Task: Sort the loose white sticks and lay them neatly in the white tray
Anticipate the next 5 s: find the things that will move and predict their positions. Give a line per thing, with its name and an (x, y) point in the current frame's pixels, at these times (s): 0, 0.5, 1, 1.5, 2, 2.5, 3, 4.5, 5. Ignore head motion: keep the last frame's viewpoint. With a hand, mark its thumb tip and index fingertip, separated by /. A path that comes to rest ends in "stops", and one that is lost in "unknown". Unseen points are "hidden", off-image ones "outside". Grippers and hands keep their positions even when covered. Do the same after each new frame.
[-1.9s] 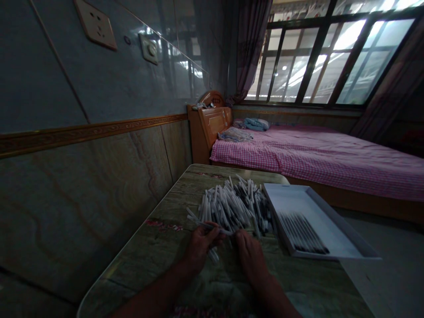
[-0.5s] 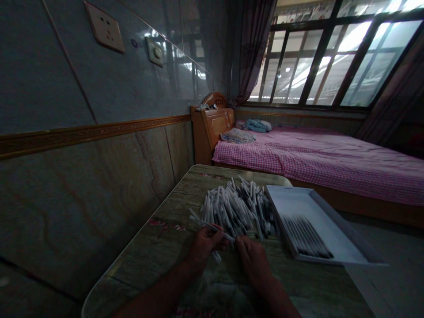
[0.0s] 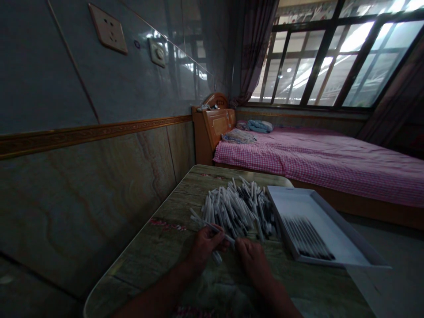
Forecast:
white pen-like stick: (221, 233) (220, 233) (220, 232) (235, 226) (233, 224) (236, 223) (230, 226) (222, 234) (241, 220)
left hand: (226, 232)/(221, 232) (225, 232)/(221, 233) (225, 233)/(222, 232) (197, 206)/(197, 202) (201, 208)/(200, 207) (198, 209)/(199, 208) (203, 217)/(202, 215) (211, 224)/(208, 224) (202, 212)/(201, 204)
right hand: (238, 238)/(237, 256) (236, 243)/(235, 254) (236, 237)/(237, 251) (240, 230)/(240, 243) (239, 231)/(237, 242) (241, 231)/(238, 239) (240, 235)/(234, 234) (233, 241)/(230, 251) (244, 228)/(244, 238)

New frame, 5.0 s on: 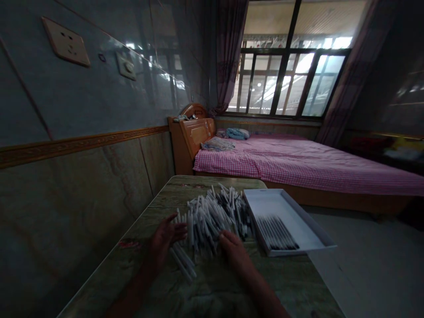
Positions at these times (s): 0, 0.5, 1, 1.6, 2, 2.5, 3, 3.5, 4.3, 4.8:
white pen-like stick: (213, 226) (292, 223) (285, 228) (288, 230) stops
white pen-like stick: hidden hidden hidden hidden (182, 240) (180, 230) (181, 230) (171, 228) stops
left hand: (176, 225)/(177, 216) (168, 222)/(168, 219) (169, 224)/(169, 221) (176, 228)/(180, 228) (190, 240)/(194, 237) (185, 231)/(187, 234) (189, 232)/(188, 231) (178, 228)/(177, 229) stops
right hand: (220, 234)/(220, 244) (301, 229)/(300, 235) (287, 227)/(286, 228) (241, 235)/(244, 239) (230, 240)/(231, 247) (224, 240)/(221, 237) (226, 235)/(228, 240) (213, 256)/(216, 265) (212, 261)/(215, 270) (211, 263)/(214, 271)

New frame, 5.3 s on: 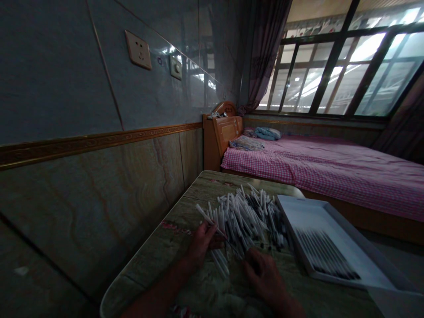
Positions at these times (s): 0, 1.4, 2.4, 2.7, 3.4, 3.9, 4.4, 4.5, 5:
white pen-like stick: (211, 221) (245, 274) (236, 270) (239, 257) (226, 232) stops
left hand: (219, 224)/(217, 226) (247, 294)/(249, 298) (238, 270)/(240, 274) (243, 265)/(243, 266) (229, 232)/(228, 231) (232, 235)/(229, 232) (235, 238)/(230, 234) stops
right hand: (246, 262)/(250, 272) (254, 239)/(255, 251) (265, 245)/(262, 246) (271, 249)/(264, 246) (245, 244)/(244, 242) (243, 243)/(243, 242) (244, 244)/(243, 243) (244, 244)/(243, 242) (244, 245)/(242, 249)

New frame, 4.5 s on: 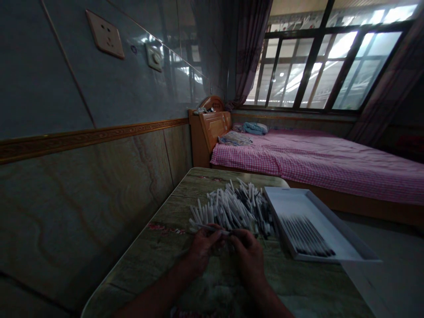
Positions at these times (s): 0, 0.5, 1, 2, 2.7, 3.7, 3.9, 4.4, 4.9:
white pen-like stick: (215, 230) (214, 231) (214, 230) (215, 233) (215, 232) (247, 223) (244, 223) (239, 224) (235, 222)
left hand: (222, 232)/(219, 229) (222, 233)/(219, 232) (224, 233)/(220, 233) (227, 237)/(222, 236) (227, 237)/(222, 236) (198, 243)/(200, 239) (187, 255)/(192, 246) (191, 235)/(201, 233) (190, 221)/(193, 220)

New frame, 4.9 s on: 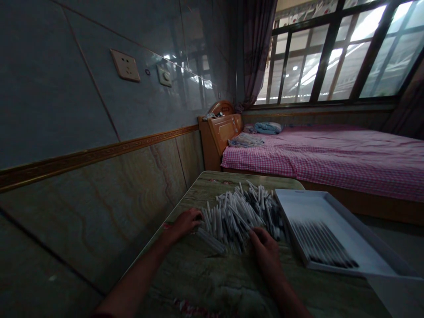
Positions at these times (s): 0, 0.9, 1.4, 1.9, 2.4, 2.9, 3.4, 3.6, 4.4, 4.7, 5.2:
white pen-like stick: (242, 224) (223, 233) (223, 234) (221, 238) (218, 240) (301, 212) (340, 242) (338, 241) (343, 244) stops
left hand: (200, 222)/(202, 222) (207, 225)/(205, 223) (207, 226)/(206, 225) (208, 227)/(206, 227) (206, 226)/(206, 223) (190, 217)/(192, 214) (195, 218)/(195, 215) (195, 218)/(195, 215) (199, 220)/(203, 223) (200, 227)/(206, 233) (214, 231)/(215, 235)
right hand: (250, 231)/(248, 233) (240, 241)/(238, 240) (240, 244)/(236, 241) (236, 249)/(231, 252) (230, 253)/(233, 264) (310, 225)/(309, 230) (360, 251)/(361, 259) (334, 241)/(333, 246) (226, 250)/(222, 249) (228, 247)/(228, 252) (244, 245)/(244, 245)

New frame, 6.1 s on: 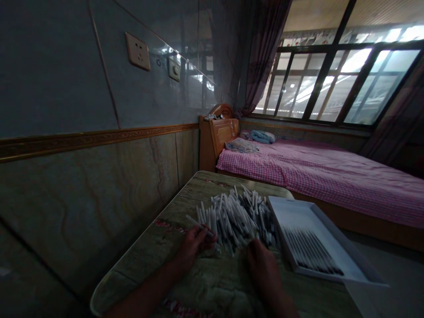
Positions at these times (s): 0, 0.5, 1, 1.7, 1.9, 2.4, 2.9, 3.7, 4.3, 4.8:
white pen-like stick: (201, 227) (197, 224) (196, 225) (226, 242) (229, 239) (227, 238) (223, 233) (222, 233) stops
left hand: (210, 229)/(208, 230) (203, 224)/(202, 225) (204, 224)/(204, 227) (233, 243)/(233, 247) (229, 231)/(230, 234) (225, 230)/(222, 228) (228, 232)/(226, 231) (233, 235)/(230, 236) (237, 241)/(231, 241) (234, 241)/(230, 241)
right hand: (251, 247)/(248, 250) (240, 252)/(237, 254) (239, 255)/(235, 255) (237, 256)/(241, 258) (253, 240)/(251, 244) (260, 245)/(257, 246) (241, 241)/(240, 240) (240, 244)/(238, 245) (242, 248)/(235, 249) (240, 248)/(236, 254)

